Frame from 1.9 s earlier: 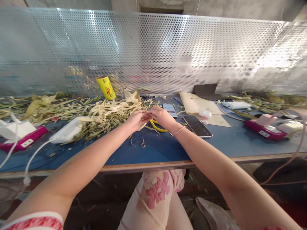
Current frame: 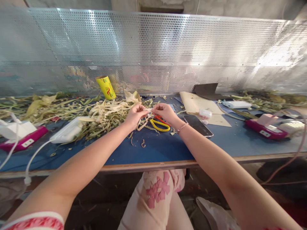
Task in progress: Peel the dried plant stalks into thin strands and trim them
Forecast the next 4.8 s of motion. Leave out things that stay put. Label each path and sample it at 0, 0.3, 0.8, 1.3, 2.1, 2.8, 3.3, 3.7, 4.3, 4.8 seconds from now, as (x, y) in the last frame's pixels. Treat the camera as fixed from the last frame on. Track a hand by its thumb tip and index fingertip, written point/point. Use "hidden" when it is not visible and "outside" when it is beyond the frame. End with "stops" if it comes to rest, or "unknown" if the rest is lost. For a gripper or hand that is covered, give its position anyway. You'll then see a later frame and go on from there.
pale dried stalk strip: (150, 110) (150, 109) (150, 109) (150, 110) (149, 111) (149, 111) (151, 109) (153, 109) (155, 109) (157, 111)
left hand: (149, 111)/(144, 111) (149, 111)/(145, 110) (148, 111)/(144, 110) (149, 110)/(145, 109) (146, 112)/(147, 108) (150, 113)/(148, 105) (148, 113)/(152, 107) (143, 102)/(155, 105) (142, 101)/(159, 106) (152, 111)/(161, 109)
right hand: (150, 111)/(154, 111) (152, 109)/(155, 110) (152, 110)/(155, 111) (152, 111)/(155, 111) (151, 112)/(153, 112) (148, 113)/(147, 109) (150, 114)/(150, 110) (151, 115)/(151, 108) (151, 119)/(154, 100) (151, 122)/(152, 99)

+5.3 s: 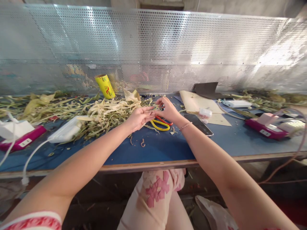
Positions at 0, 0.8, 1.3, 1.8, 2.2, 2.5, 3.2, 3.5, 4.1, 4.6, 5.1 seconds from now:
pale dried stalk strip: (155, 109) (152, 108) (150, 107) (149, 110) stops
left hand: (151, 113)/(155, 108) (145, 111)/(150, 106) (148, 110)/(148, 107) (150, 111)/(148, 112) (150, 112)/(149, 112) (150, 110)/(149, 112) (153, 111)/(149, 114) (152, 111)/(149, 113) (150, 112)/(148, 111) stops
right hand: (152, 112)/(156, 105) (154, 109)/(152, 108) (154, 108)/(152, 110) (151, 112)/(150, 114) (149, 114)/(151, 114) (149, 113)/(151, 112) (149, 114)/(153, 113) (148, 114)/(151, 113) stops

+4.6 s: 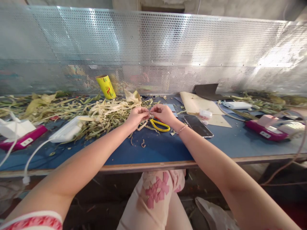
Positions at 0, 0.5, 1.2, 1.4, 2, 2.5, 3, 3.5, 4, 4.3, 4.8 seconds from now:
left hand: (150, 113)/(148, 112) (150, 114)/(147, 112) (151, 114)/(147, 112) (151, 113)/(147, 112) (151, 113)/(147, 112) (150, 112)/(148, 112) (151, 111)/(149, 112) (150, 111)/(147, 112) (150, 111)/(145, 110) (147, 111)/(144, 109) (150, 121)/(146, 122)
right hand: (151, 113)/(151, 113) (151, 113)/(150, 113) (150, 113)/(150, 115) (151, 113)/(150, 113) (150, 113)/(150, 114) (151, 112)/(151, 112) (151, 113)/(150, 113) (151, 113)/(150, 113) (149, 112)/(149, 113) (150, 112)/(149, 113) (155, 109)/(155, 109)

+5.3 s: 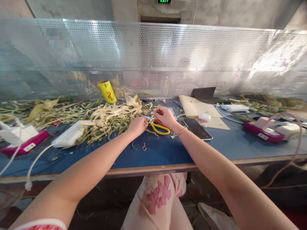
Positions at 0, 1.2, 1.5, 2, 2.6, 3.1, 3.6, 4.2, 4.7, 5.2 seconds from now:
pale dried stalk strip: (153, 113) (153, 112) (153, 112) (156, 106) (155, 109) (153, 114) (153, 114) (152, 114) stops
left hand: (146, 125)/(147, 126) (151, 117)/(149, 113) (154, 118)/(151, 115) (155, 119)/(152, 116) (153, 117)/(150, 116) (149, 115)/(151, 114) (152, 117)/(151, 114) (155, 115)/(151, 114) (153, 114)/(151, 114) (152, 113)/(151, 115)
right hand: (155, 114)/(155, 114) (153, 112)/(155, 112) (154, 112)/(154, 112) (158, 106)/(159, 107) (156, 109)/(158, 110) (153, 113)/(154, 114) (153, 113)/(154, 114) (152, 111)/(153, 113) (152, 114)/(153, 114) (150, 115)/(152, 115)

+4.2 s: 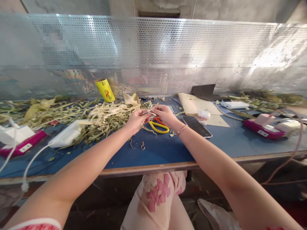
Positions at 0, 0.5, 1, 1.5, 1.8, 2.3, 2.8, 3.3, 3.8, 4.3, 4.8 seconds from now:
thin dried plant strand: (143, 121) (143, 122) (141, 123) (140, 124) (138, 126) (129, 139) (129, 139) (129, 139) (129, 139) (129, 139) hidden
dried plant stalk piece: hidden hidden hidden hidden hidden hidden hidden hidden (131, 107) (124, 107) (123, 109)
left hand: (153, 114)/(149, 113) (151, 113)/(149, 113) (150, 112)/(149, 113) (149, 111)/(146, 112) (149, 113)/(148, 114) (148, 116)/(148, 117) (148, 116)/(148, 116) (145, 113)/(146, 114) (136, 107)/(136, 107) (123, 101)/(122, 103) (124, 107)/(123, 108)
right hand: (150, 110)/(152, 112) (150, 112)/(151, 112) (148, 113)/(150, 113) (149, 112)/(150, 112) (148, 113)/(148, 111) (151, 115)/(149, 117) (150, 116)/(150, 116) (151, 114)/(153, 118) (156, 126)/(157, 120) (156, 122)/(157, 119) (140, 122)/(137, 123)

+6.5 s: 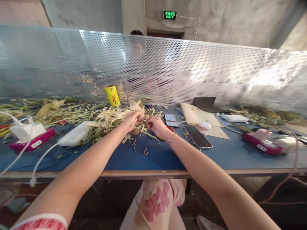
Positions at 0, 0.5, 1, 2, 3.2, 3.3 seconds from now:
left hand: (142, 112)/(139, 116) (144, 114)/(142, 114) (147, 116)/(145, 116) (150, 117)/(150, 117) (148, 118)/(146, 118) (148, 118)/(147, 119)
right hand: (147, 122)/(147, 120) (146, 118)/(147, 117) (149, 115)/(151, 116) (148, 116)/(151, 118) (153, 118)/(150, 115) (153, 118)/(150, 116)

